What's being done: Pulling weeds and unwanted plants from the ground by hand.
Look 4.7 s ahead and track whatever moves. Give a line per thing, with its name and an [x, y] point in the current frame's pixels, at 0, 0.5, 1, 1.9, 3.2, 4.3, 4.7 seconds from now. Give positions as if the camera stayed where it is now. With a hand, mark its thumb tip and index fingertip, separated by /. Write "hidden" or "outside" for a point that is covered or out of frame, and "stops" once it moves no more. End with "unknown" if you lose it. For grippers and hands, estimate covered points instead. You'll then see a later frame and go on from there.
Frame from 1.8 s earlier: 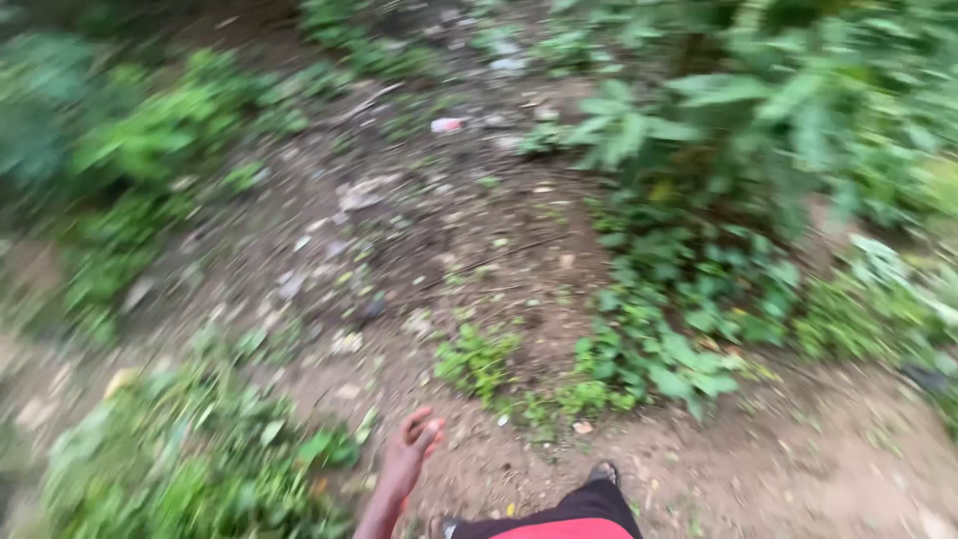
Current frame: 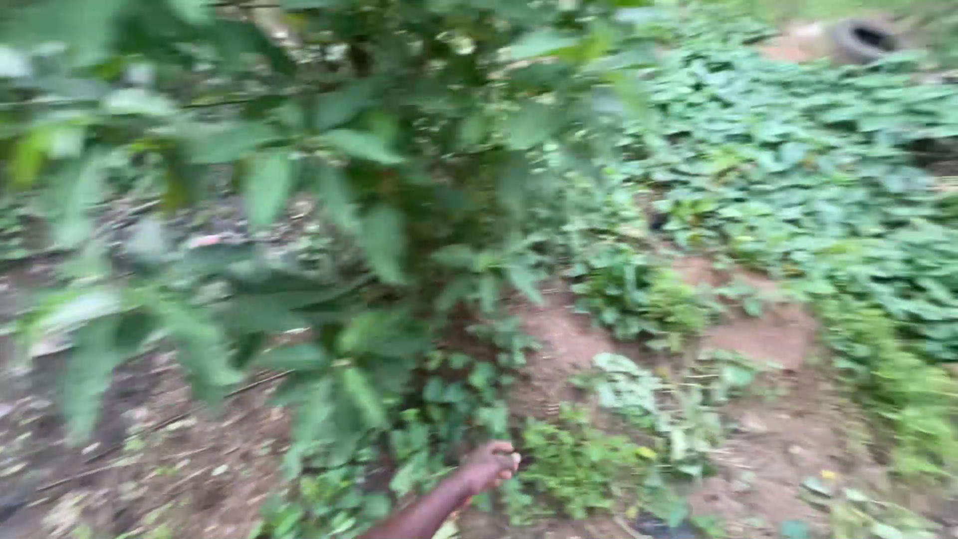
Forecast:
left hand: [520, 461]/[515, 450] [776, 328]/[780, 334] unknown

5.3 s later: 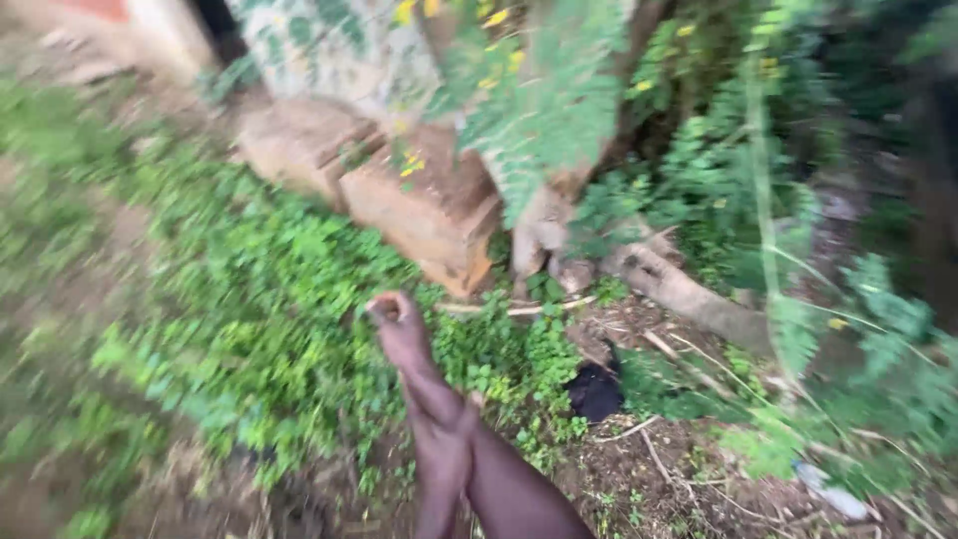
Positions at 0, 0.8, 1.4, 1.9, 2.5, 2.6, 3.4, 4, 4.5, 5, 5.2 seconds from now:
bunch of leafy weeds with roots: hidden hidden [222, 400] [222, 400] [222, 400] [222, 400] [316, 391] [338, 422] [338, 481] [329, 480] [327, 477]
left hand: [469, 391]/[399, 379] [314, 497]/[328, 454] outside outside [266, 489]/[273, 486] [270, 499]/[277, 497] [265, 463]/[260, 461] [293, 471]/[296, 470] [326, 468]/[332, 466] stops
right hand: [363, 308]/[370, 304] [350, 470]/[326, 453] outside [366, 420]/[371, 422] [341, 474]/[340, 471] [314, 484]/[315, 479] [307, 448]/[308, 446] [314, 444]/[321, 447] [310, 448]/[308, 456] stops

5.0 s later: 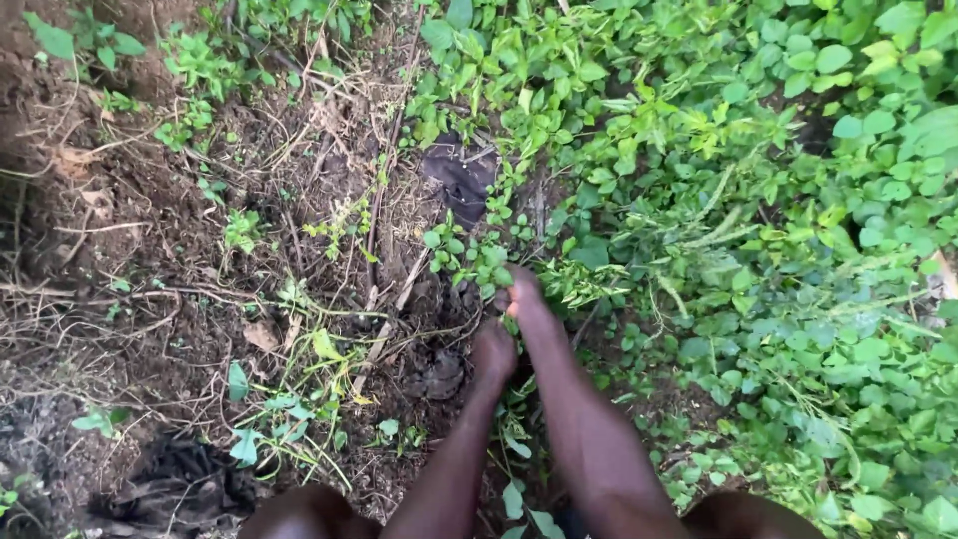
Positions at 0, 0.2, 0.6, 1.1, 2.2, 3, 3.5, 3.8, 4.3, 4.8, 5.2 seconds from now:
bunch of leafy weeds with roots: [513, 412] [518, 412] [521, 371] [477, 387] [300, 404] [281, 423] [350, 387] [349, 388] [383, 382] [397, 380] [393, 381]
left hand: [500, 322]/[504, 326] [507, 320]/[510, 324] [493, 305]/[498, 317] [466, 300]/[477, 288] [239, 262]/[273, 262] [245, 291]/[275, 293] [360, 272]/[380, 275] [361, 272]/[381, 277] [405, 267]/[423, 274] [422, 266]/[439, 273] [412, 265]/[431, 272]
right hand: [502, 262]/[502, 268] [510, 265]/[503, 272] [512, 240]/[496, 243] [499, 240]/[469, 231] [453, 322]/[444, 310] [455, 253]/[465, 258] [501, 264]/[506, 261] [504, 271]/[516, 259] [507, 341]/[523, 321] [560, 268]/[561, 246] [566, 260]/[576, 243]

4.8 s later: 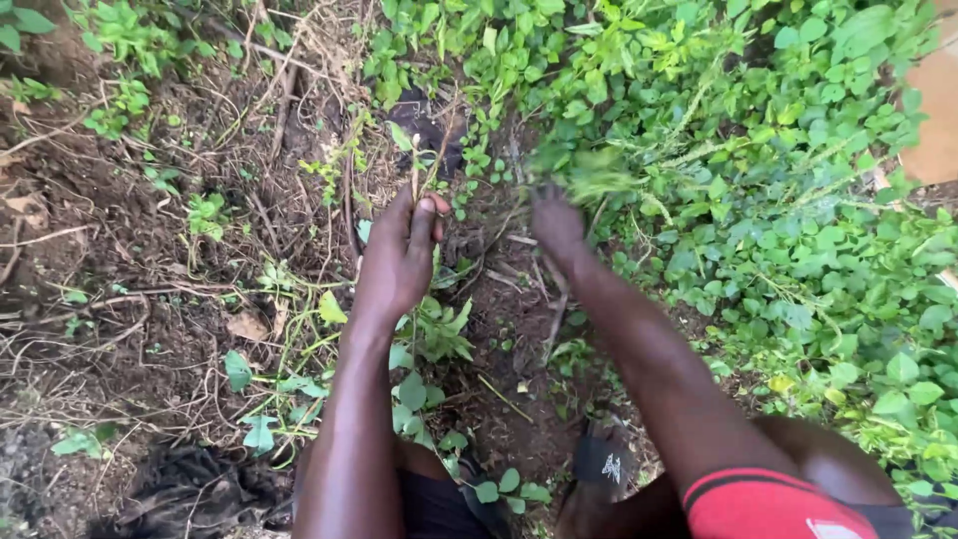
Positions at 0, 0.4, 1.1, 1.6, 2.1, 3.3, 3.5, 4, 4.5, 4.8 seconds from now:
bunch of leafy weeds with roots: [424, 314] [419, 317] [433, 305] [468, 299] [474, 310] [467, 285] [479, 283] [492, 294] [481, 304] [482, 300]
left hand: [426, 201]/[441, 209] [415, 202]/[433, 209] [438, 201]/[451, 207] [495, 195]/[492, 192] [513, 211]/[501, 175] [443, 181]/[433, 175] [451, 183]/[433, 167] [482, 185]/[479, 184] [466, 210]/[439, 192] [465, 213]/[463, 220]
right hand: [542, 211]/[538, 190] [543, 205]/[550, 187] [551, 241]/[551, 243] [529, 243]/[537, 233] [516, 217]/[472, 210] [557, 201]/[560, 202] [553, 240]/[560, 232] [563, 229]/[546, 243] [598, 193]/[606, 186] [616, 189]/[627, 178]

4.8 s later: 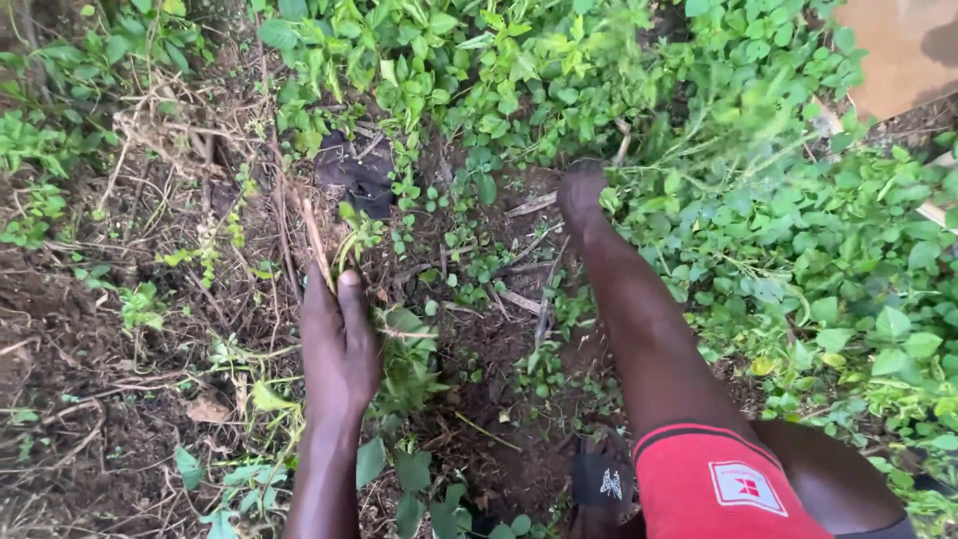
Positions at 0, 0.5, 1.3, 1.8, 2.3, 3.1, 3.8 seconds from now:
bunch of leafy weeds with roots: [389, 359] [399, 363] [429, 339] [467, 323] [430, 326] [345, 295] [359, 295]
left hand: [346, 271]/[356, 275] [358, 282]/[369, 281] [409, 261]/[409, 253] [450, 241]/[441, 216] [390, 218]/[392, 217] [316, 226]/[295, 232] [338, 230]/[314, 240]
right hand: [565, 190]/[574, 176] [577, 190]/[581, 189] [568, 201]/[569, 208] [540, 234]/[549, 218] [427, 221]/[421, 204] [502, 226]/[518, 199] [558, 250]/[569, 270]

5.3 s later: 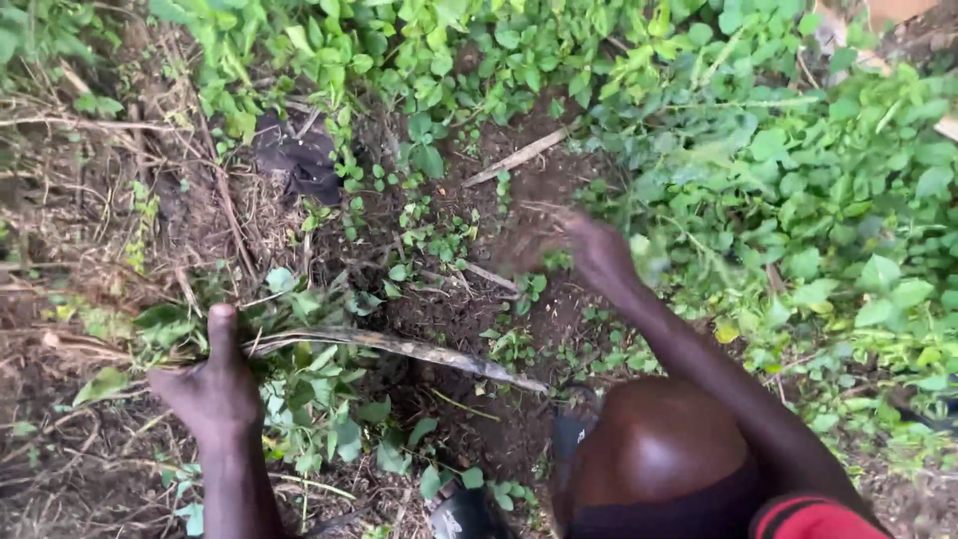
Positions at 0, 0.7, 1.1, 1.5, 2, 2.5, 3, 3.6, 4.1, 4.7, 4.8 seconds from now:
bunch of leafy weeds with roots: [269, 359] [279, 356] [245, 391] [227, 426] [179, 450] [219, 433] [230, 412] [283, 319] [312, 304] [318, 310] [325, 304]
small handful of green weed sprigs: hidden [575, 282] [538, 279] [511, 266] [611, 225] [451, 234] [482, 171] [404, 183] [408, 206] [415, 211] [423, 215]
left hand: [222, 307]/[224, 332] [249, 300]/[237, 310] [195, 359]/[167, 350] [180, 368]/[140, 368] [118, 406]/[72, 396] [233, 392]/[209, 381] [256, 358]/[211, 343] [306, 293]/[281, 281] [337, 282]/[307, 273] [341, 281]/[307, 265] [346, 283]/[302, 257]
right hand: [567, 224]/[557, 223] [541, 261]/[529, 244] [509, 247]/[503, 243] [529, 273]/[530, 243] [578, 246]/[599, 226] [448, 255]/[462, 238] [489, 192]/[501, 152] [404, 190]/[417, 181] [428, 215]/[429, 216] [433, 220]/[442, 220] [438, 223]/[442, 223]

